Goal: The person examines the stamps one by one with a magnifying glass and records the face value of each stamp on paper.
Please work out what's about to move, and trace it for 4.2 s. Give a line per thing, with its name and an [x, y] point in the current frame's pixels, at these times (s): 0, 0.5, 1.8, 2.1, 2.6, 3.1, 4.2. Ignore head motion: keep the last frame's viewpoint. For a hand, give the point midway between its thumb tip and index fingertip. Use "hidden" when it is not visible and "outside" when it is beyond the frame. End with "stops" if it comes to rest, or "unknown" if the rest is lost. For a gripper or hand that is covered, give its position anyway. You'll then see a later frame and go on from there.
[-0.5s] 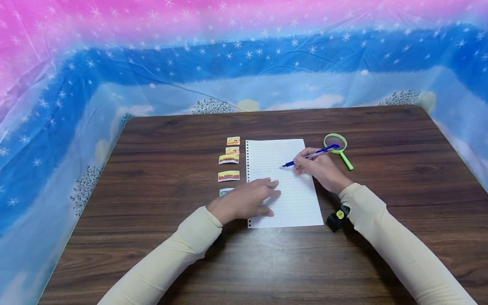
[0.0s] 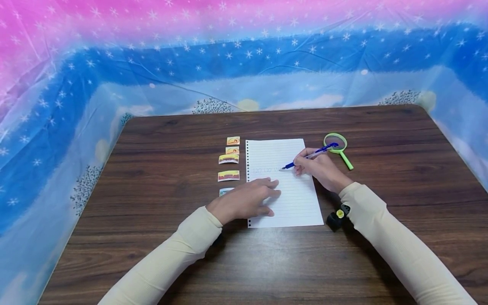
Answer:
blue ballpoint pen: [310, 157] [311, 156] [310, 155] [310, 154] [311, 152] [314, 150] [323, 149]
right hand: [288, 161] [290, 161] [288, 159] [288, 158] [290, 157] [295, 151] [309, 148]

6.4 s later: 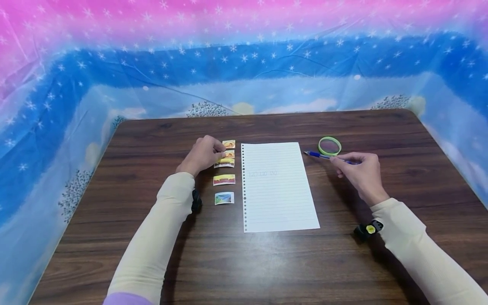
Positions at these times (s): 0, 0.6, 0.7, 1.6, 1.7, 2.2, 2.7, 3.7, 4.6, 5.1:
blue ballpoint pen: [332, 158] [327, 169] [327, 171] [319, 175] stops
green magnifying glass: [333, 152] [333, 152] [333, 152] [333, 152] [333, 152] [333, 152] [333, 153] [314, 137] [256, 140] [243, 150]
right hand: [323, 158] [320, 172] [319, 173] [311, 178] [312, 177] [325, 167] [332, 168] [317, 151] [266, 150] [256, 156]

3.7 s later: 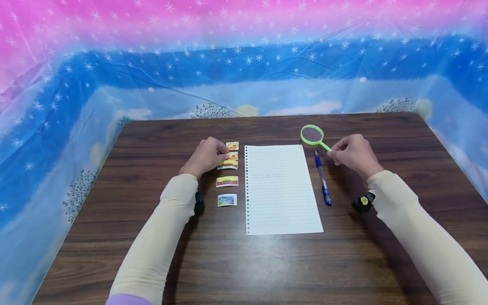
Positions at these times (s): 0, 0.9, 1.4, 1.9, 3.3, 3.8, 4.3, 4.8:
green magnifying glass: [318, 140] [260, 142] [246, 152] [244, 153] [275, 138] [313, 135] [335, 142] [338, 153]
right hand: [321, 154] [269, 152] [259, 158] [257, 160] [284, 149] [318, 149] [337, 157] [339, 167]

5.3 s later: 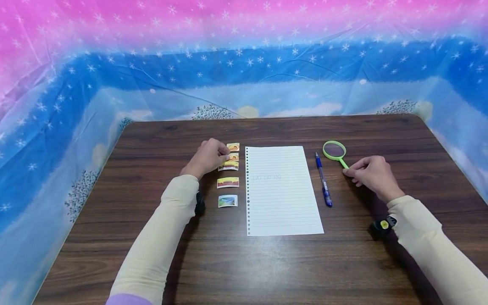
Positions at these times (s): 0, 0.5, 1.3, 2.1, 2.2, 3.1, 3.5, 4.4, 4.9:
blue ballpoint pen: [323, 179] [323, 179] [323, 179] [323, 179] [323, 179] [326, 174] [328, 168] [329, 159] [329, 159]
left hand: [226, 155] [226, 153] [240, 164] [267, 198] [269, 202] [270, 210] stops
right hand: [338, 171] [338, 171] [324, 172] [314, 180] [314, 181] [319, 177] [321, 170] [321, 159] [321, 159]

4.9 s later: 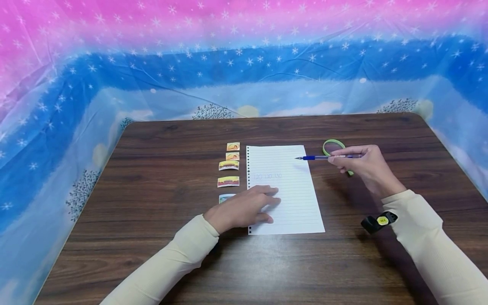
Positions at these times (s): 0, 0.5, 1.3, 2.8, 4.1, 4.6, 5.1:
blue ballpoint pen: [329, 158] [328, 157] [337, 153] [327, 159] [317, 165] stops
right hand: [321, 158] [319, 157] [321, 153] [299, 164] [292, 170] stops

